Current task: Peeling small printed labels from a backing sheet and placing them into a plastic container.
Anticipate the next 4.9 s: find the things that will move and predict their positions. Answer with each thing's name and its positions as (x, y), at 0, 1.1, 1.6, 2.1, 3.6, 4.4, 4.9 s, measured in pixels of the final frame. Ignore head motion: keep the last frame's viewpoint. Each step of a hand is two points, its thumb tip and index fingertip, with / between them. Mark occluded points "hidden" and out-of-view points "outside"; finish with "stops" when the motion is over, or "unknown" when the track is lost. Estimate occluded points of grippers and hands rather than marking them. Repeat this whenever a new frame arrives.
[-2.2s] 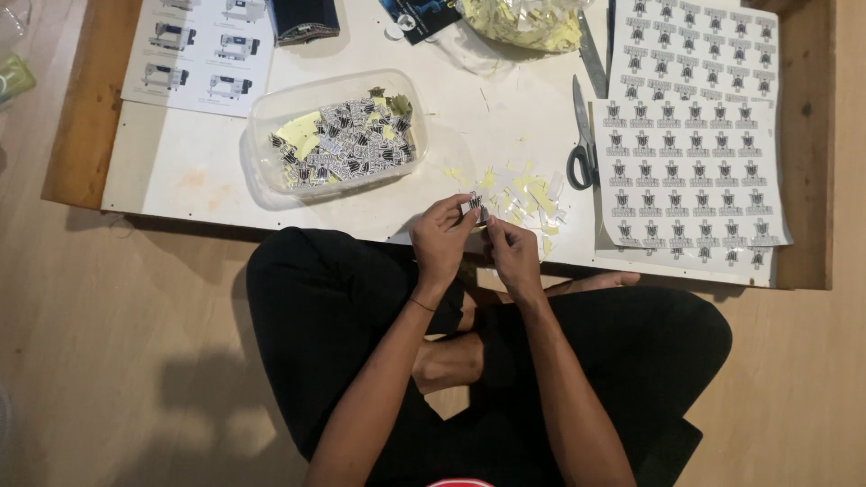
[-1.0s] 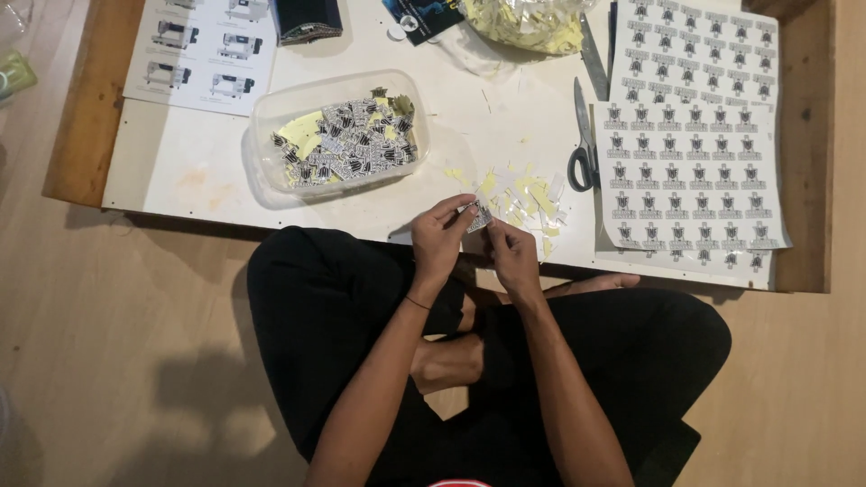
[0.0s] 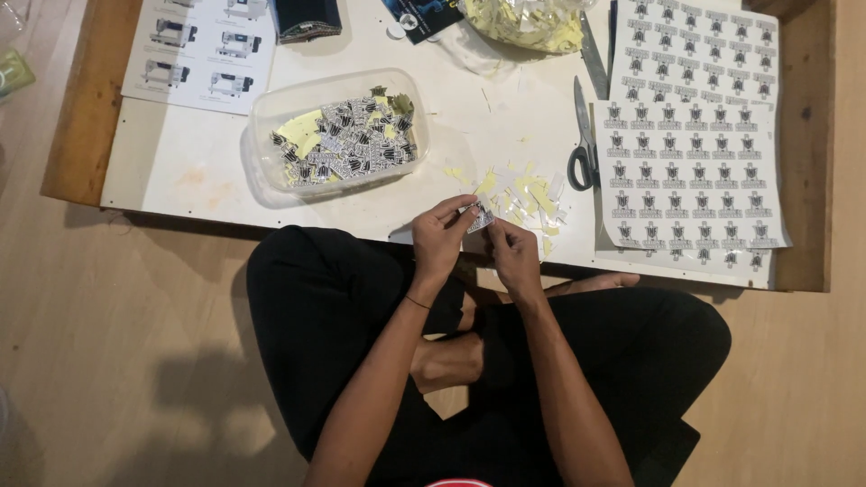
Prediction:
small black thread snips: (487, 231) (487, 238) (488, 241) (488, 241) (492, 242) (496, 232) (508, 220)
right hand: (490, 218)/(483, 252) (490, 222)/(482, 250) (490, 222)/(483, 252) (493, 224)/(480, 247) (498, 230)/(479, 231) (473, 231)/(476, 229) (497, 215)/(493, 227)

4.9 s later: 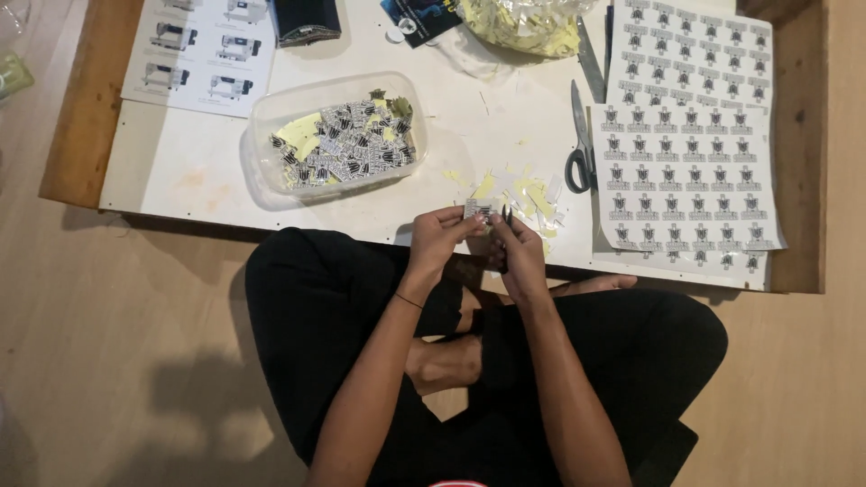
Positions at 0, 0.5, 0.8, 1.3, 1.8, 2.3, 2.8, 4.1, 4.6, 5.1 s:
small black thread snips: (506, 221) (482, 225) (483, 228) (484, 229) (483, 229) (483, 232) (482, 228) (476, 233) stops
left hand: (485, 216)/(478, 210) (471, 207)/(467, 209) (474, 208)/(470, 211) (476, 210)/(471, 209) (475, 209)/(472, 210) (477, 212)/(472, 213) (475, 210)/(470, 215) (468, 211)/(460, 207) (472, 215)/(465, 213) (464, 210)/(462, 206)
right hand: (496, 216)/(491, 227) (489, 218)/(474, 238) (489, 217)/(475, 238) (490, 218)/(475, 238) (486, 215)/(471, 236) (487, 217)/(473, 240) stops

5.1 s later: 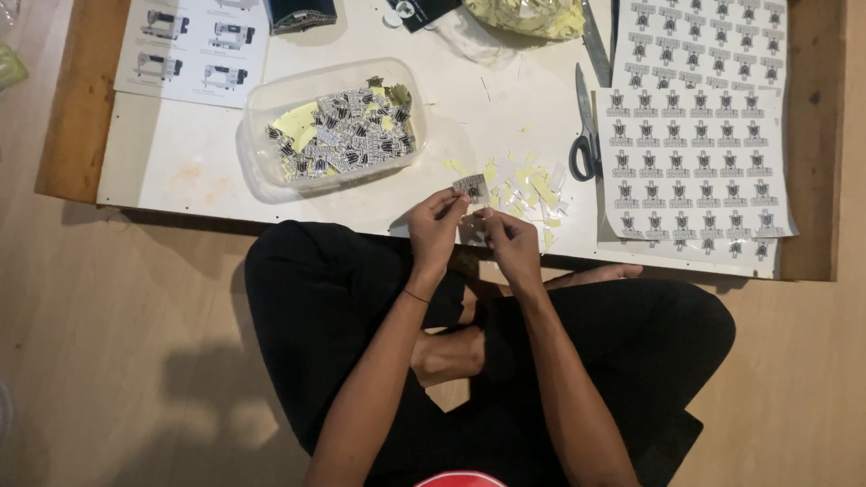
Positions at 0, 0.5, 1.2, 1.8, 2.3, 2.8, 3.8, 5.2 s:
small printed logo label: (471, 189) (476, 191) (476, 192) (493, 201) (481, 183) (487, 189) (489, 191) (494, 192)
small black thread snips: (483, 225) (481, 222) (481, 223) (516, 219) (494, 227) (479, 222) (483, 221) (517, 218)
left hand: (466, 196)/(464, 192) (466, 198)/(466, 191) (467, 196)/(465, 192) (476, 200)/(478, 190) (462, 194)/(457, 185) (473, 196)/(466, 187) (470, 194)/(468, 188) (487, 214)/(477, 196)
right hand: (486, 211)/(474, 231) (481, 210)/(472, 236) (479, 209)/(475, 240) (495, 207)/(495, 210) (500, 212)/(480, 212) (482, 212)/(472, 236) (487, 210)/(475, 215) (494, 207)/(493, 208)

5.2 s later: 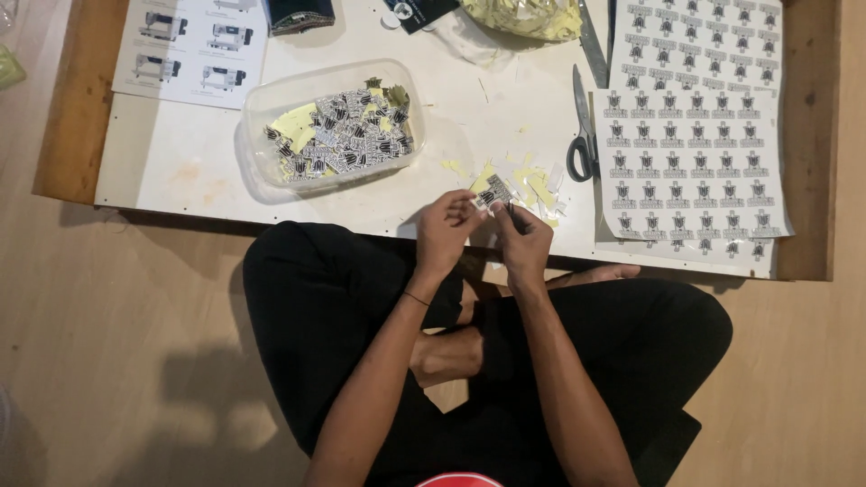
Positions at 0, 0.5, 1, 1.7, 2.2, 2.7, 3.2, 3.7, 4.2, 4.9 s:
small printed logo label: (492, 193) (488, 197) (475, 187) (478, 191) (468, 196) stops
small black thread snips: (516, 219) (512, 219) (482, 222) stops
left hand: (486, 215)/(476, 198) (479, 208)/(476, 194) (470, 200)/(465, 191) (474, 202)/(469, 193) (478, 210)/(472, 179) (471, 202)/(468, 181) stops
right hand: (493, 209)/(492, 209) (488, 209)/(489, 210) (485, 208)/(477, 237) stops

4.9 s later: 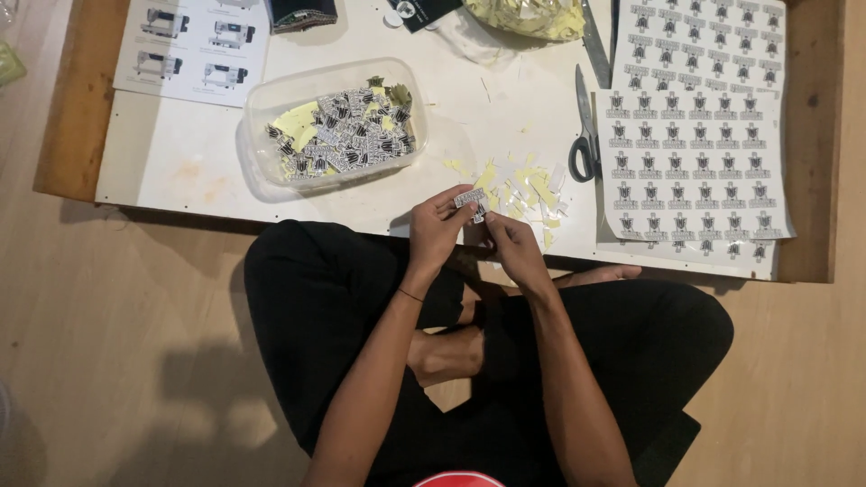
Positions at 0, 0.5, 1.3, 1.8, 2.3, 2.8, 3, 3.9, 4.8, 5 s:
small printed logo label: (472, 203) (472, 206) (473, 206) (474, 207) (488, 196) (481, 193) (482, 195) (478, 191) (489, 195) (487, 198)
small black thread snips: (486, 227) (484, 228) (485, 229) (515, 223) (515, 214) (485, 224) (486, 224) (492, 228) (513, 217) (514, 215)
left hand: (474, 206)/(469, 187) (473, 205)/(468, 188) (474, 205)/(468, 190) (471, 206)/(474, 188) (479, 203)/(474, 191) (467, 197)/(464, 189) (470, 198)/(467, 190) (465, 196)/(465, 193) (480, 203)/(483, 200) (485, 206)/(482, 193)
right hand: (489, 215)/(479, 243) (486, 217)/(474, 241) (486, 216)/(474, 239) (494, 211)/(490, 207) (500, 210)/(496, 220) (486, 207)/(480, 243) (485, 211)/(483, 243) (487, 212)/(480, 219) (499, 207)/(495, 214) (498, 204)/(494, 212)

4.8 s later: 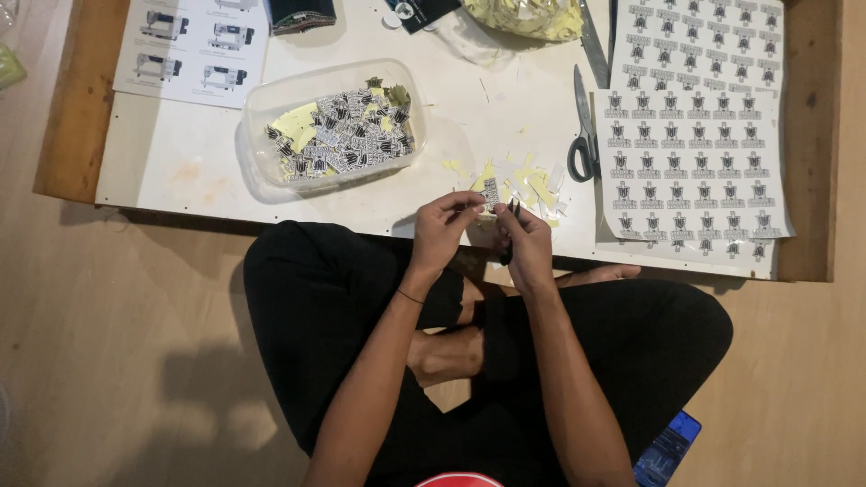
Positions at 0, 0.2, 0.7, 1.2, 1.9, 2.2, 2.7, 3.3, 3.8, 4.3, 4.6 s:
small printed logo label: (489, 195) (487, 198) (479, 227) (478, 213) (483, 214) (482, 213) (464, 202) (464, 202) (465, 209) (465, 208) (475, 221)
small black thread snips: (513, 216) (514, 215) (513, 219) (486, 230) (484, 231) (486, 231) (500, 211) (484, 222) (484, 222) (491, 222) (507, 217)
left hand: (480, 203)/(483, 200) (484, 206)/(482, 193) (480, 222)/(487, 203) (477, 201)/(471, 191) (479, 200)/(471, 193) (481, 203)/(472, 194) (481, 207)/(472, 187) (475, 202)/(467, 193) (478, 203)/(469, 196) (479, 202)/(471, 196) (492, 229)/(482, 212)
right hand: (498, 207)/(494, 214) (498, 204)/(494, 211) (488, 210)/(488, 215) (491, 218)/(477, 209) (489, 214)/(476, 203) (490, 213)/(477, 203) (484, 213)/(483, 213) (488, 209)/(483, 242) (486, 209)/(479, 244) (493, 205)/(479, 225) (485, 213)/(488, 210)

